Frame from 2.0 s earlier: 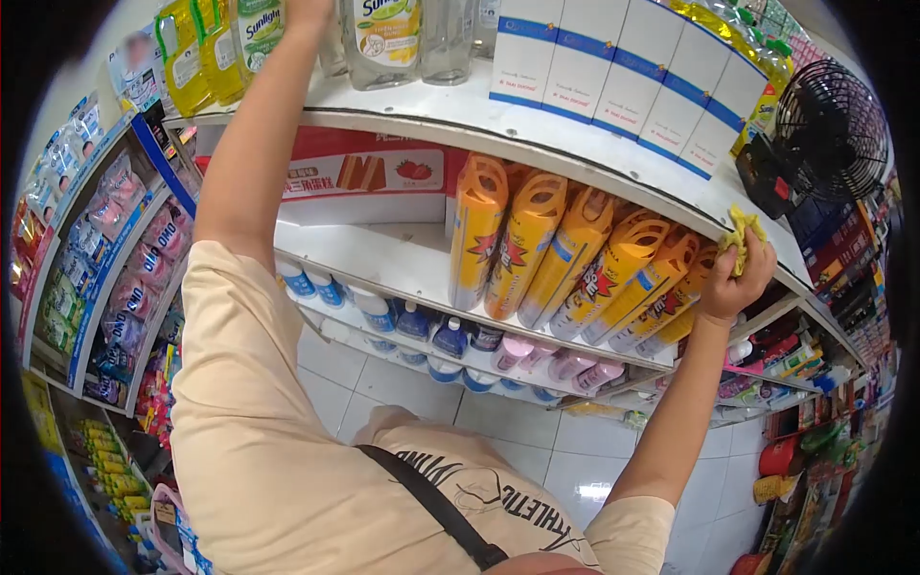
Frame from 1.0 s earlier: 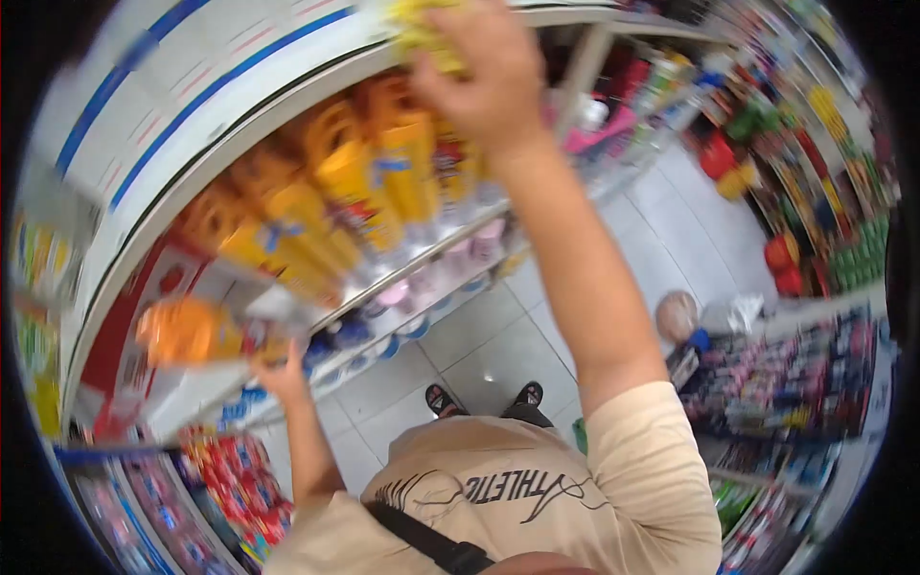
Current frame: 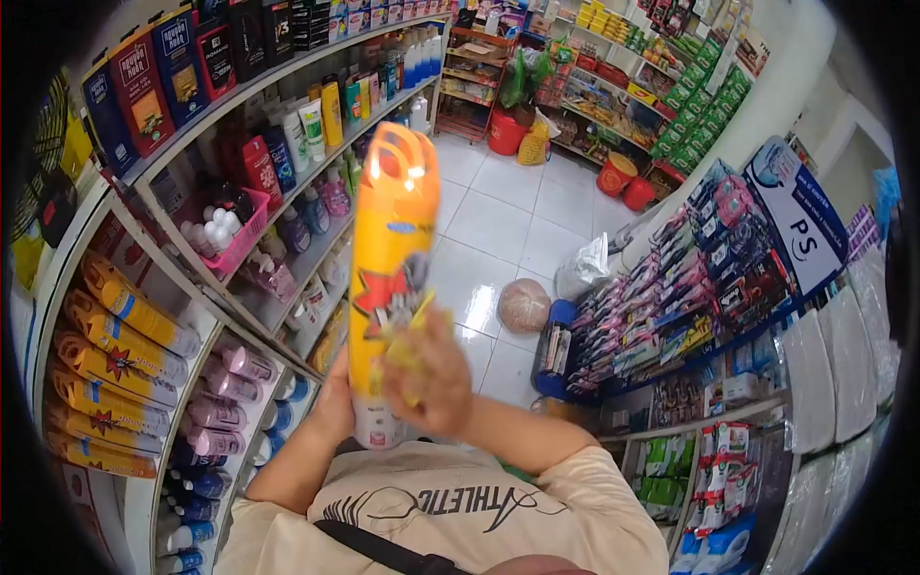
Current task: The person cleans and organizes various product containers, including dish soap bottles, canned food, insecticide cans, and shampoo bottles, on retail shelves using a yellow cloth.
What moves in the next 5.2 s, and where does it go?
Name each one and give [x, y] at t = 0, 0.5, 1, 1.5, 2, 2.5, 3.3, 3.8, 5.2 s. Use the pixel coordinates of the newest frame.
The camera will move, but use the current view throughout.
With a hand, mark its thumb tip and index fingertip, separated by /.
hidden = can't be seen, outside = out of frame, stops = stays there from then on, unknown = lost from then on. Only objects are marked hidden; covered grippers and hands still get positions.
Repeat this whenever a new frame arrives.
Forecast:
yellow cleaning cloth: [410, 352] [415, 203] [437, 150] [498, 118] [410, 152] [361, 141] [222, 211] [207, 219] [220, 217]
yellow-orange insecticide spray can: [391, 287] [393, 164] [404, 143] [446, 149] [451, 139] [395, 132] [228, 197] [205, 207] [215, 197]
left hand: [330, 375]/[376, 324] [345, 241]/[383, 220] [358, 228]/[390, 197] [401, 204]/[429, 208] [406, 204]/[373, 157] unknown
right hand: [391, 379]/[381, 361] [387, 237]/[382, 208] [421, 150]/[445, 130] [467, 134]/[506, 111] [451, 198]/[435, 158] [408, 173]/[394, 137] [254, 236]/[257, 201] [233, 246]/[244, 204] [240, 236]/[261, 196]

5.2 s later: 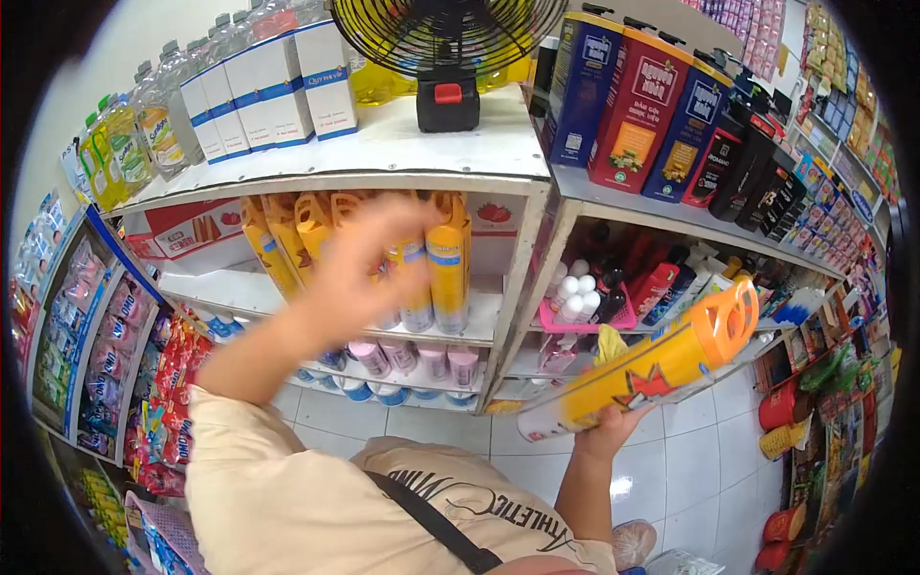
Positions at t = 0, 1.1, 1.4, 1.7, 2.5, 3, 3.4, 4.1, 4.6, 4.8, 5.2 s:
yellow cleaning cloth: [611, 345] [587, 478] [540, 456] [504, 438] [445, 389] [494, 410] [621, 478] [668, 533] [728, 554] [714, 549] [781, 518]
yellow-orange insecticide spray can: [643, 371] outside [649, 533] [433, 570] [231, 252] [243, 250] [274, 273] hidden hidden hidden hidden
left hand: [430, 276]/[432, 216] [527, 523]/[517, 439] [560, 536]/[540, 464] [491, 524]/[471, 463] [264, 286]/[246, 270] [267, 286]/[253, 277] [466, 421]/[466, 404] [673, 490]/[663, 490] [803, 418]/[800, 417] [820, 414]/[818, 415] [832, 429]/[830, 429]
right hand: [613, 407]/[649, 364] [569, 512]/[580, 482] [545, 462]/[516, 453] [493, 442]/[474, 442] [456, 379]/[444, 378] [506, 403]/[496, 399] [628, 474]/[625, 468] [677, 531]/[670, 528] [731, 550]/[731, 558] [713, 545]/[722, 554] [781, 517]/[783, 519]

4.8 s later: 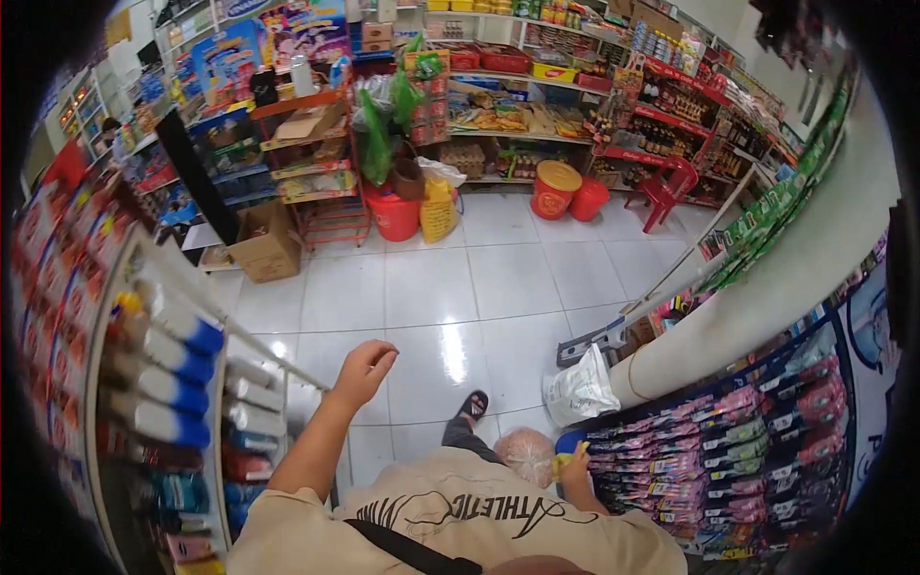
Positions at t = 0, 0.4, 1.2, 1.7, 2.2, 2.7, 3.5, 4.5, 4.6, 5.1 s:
yellow cleaning cloth: [566, 461] [566, 312] [595, 256] [599, 153] [575, 109] [560, 102] [550, 71] [561, 108] [565, 107] [553, 109]
large green coconut milk can: hidden hidden hidden outside outside outside [558, 80] [573, 114] [572, 118] [568, 120]
left hand: [392, 358]/[395, 356] [453, 230]/[452, 231] [495, 85]/[492, 83] [538, 27]/[529, 18] outside outside [562, 80]/[545, 77] [582, 114]/[561, 113] [582, 120]/[561, 117] [574, 119]/[555, 123]
right hand: [560, 465]/[581, 443] [564, 315]/[570, 304] [593, 253]/[600, 252] [603, 150]/[602, 150] [582, 106]/[578, 106] [568, 97]/[561, 98] [555, 69]/[547, 67] [566, 109]/[554, 109] [567, 108]/[557, 106] [555, 108]/[551, 109]

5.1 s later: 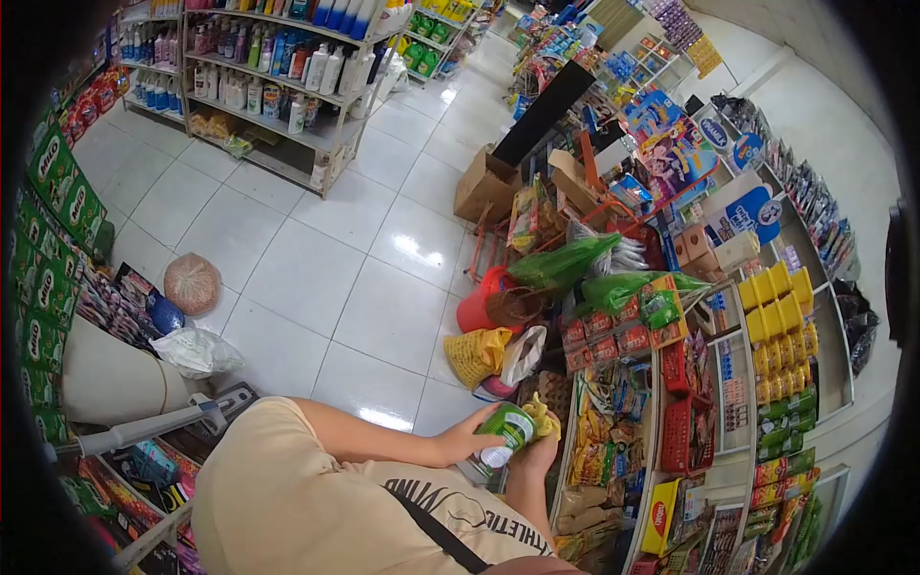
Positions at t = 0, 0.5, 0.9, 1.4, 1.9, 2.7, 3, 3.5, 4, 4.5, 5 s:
yellow cleaning cloth: [540, 417] [538, 420] [481, 368] [404, 294] [340, 225] [284, 183] [297, 164] [338, 163] [462, 245] [474, 346] [565, 347]
large green coconut milk can: [505, 433] [506, 428] [481, 418] [435, 385] [350, 249] [302, 221] [320, 182] [365, 169] [442, 239] [511, 373] [586, 365]
left hand: [502, 439]/[502, 406] [500, 432]/[499, 408] [471, 407]/[486, 413] [425, 380]/[427, 369] [350, 248]/[341, 233] [287, 184]/[283, 185] [299, 164]/[297, 166] [348, 154]/[350, 167] [446, 227]/[447, 264] [508, 345]/[500, 368] [591, 364]/[588, 379]
right hand: [543, 421]/[542, 410] [539, 418]/[542, 401] [500, 413]/[490, 407] [471, 372]/[435, 364] [358, 224]/[353, 228] [293, 208]/[293, 204] [314, 170]/[312, 162] [340, 162]/[388, 152] [415, 225]/[483, 229] [491, 348]/[546, 378] [575, 346]/[622, 369]

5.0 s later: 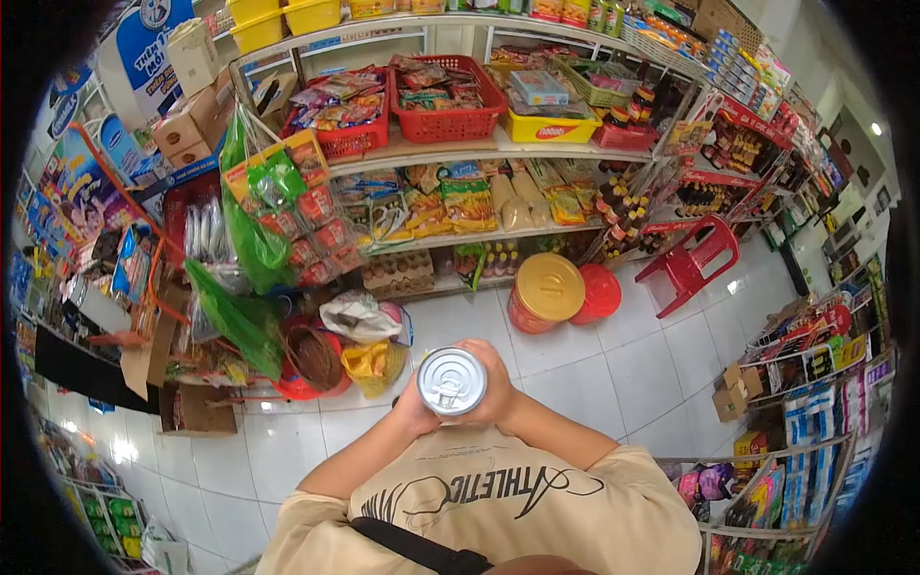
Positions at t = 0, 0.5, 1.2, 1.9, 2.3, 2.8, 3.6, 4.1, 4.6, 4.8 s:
yellow cleaning cloth: [434, 415] [375, 292] [331, 230] [366, 213] [368, 214] [372, 217] [367, 209] [370, 212] [329, 293] [304, 308]
large green coconut milk can: [453, 382] [466, 223] outside outside outside outside outside hidden hidden hidden
small green food can: hidden hidden hidden hidden outside outside [483, 46] [385, 202] [341, 275] [312, 289]
left hand: [433, 355]/[457, 355] [373, 277]/[384, 280] [317, 225]/[323, 221] [353, 207]/[352, 206] [355, 209]/[355, 209] [359, 211]/[359, 210] [355, 205]/[358, 219] [403, 222]/[371, 204] [366, 296]/[327, 272] [342, 304]/[287, 293]
right hand: [443, 420]/[464, 346] [445, 220]/[483, 186] outside outside outside outside [507, 50]/[506, 25] [390, 212]/[380, 196] [368, 279]/[344, 262] [334, 298]/[320, 280]

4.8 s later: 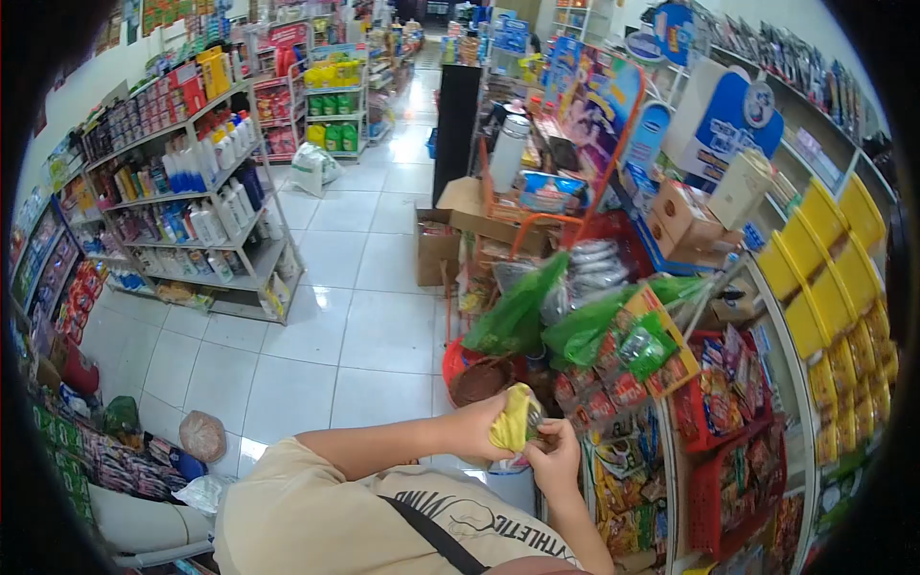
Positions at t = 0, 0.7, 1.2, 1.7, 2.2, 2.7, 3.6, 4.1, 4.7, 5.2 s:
yellow cleaning cloth: [512, 418] [484, 445] [578, 489] [622, 480] [644, 499] [670, 482] [653, 484] [612, 529] [609, 490] [509, 495]
small green food can: [532, 423] [514, 441] [576, 448] [580, 453] [611, 469] [601, 476] [615, 492] [616, 497] [616, 438] [516, 465]
left hand: [513, 456]/[529, 399] [528, 413]/[537, 402] [588, 463]/[577, 423] [595, 469]/[586, 440] [615, 495]/[626, 446] [602, 442]/[599, 419] [631, 519]/[629, 451] [626, 511]/[614, 471] [600, 492]/[595, 452] [523, 500]/[499, 440]
right hand: [521, 446]/[540, 431] [521, 457]/[538, 432] [581, 449]/[594, 427] [618, 451]/[630, 446] [642, 454]/[652, 457] [646, 466]/[662, 465] [657, 460]/[666, 458] [629, 517]/[626, 466] [610, 453]/[618, 418] [509, 483]/[514, 434]

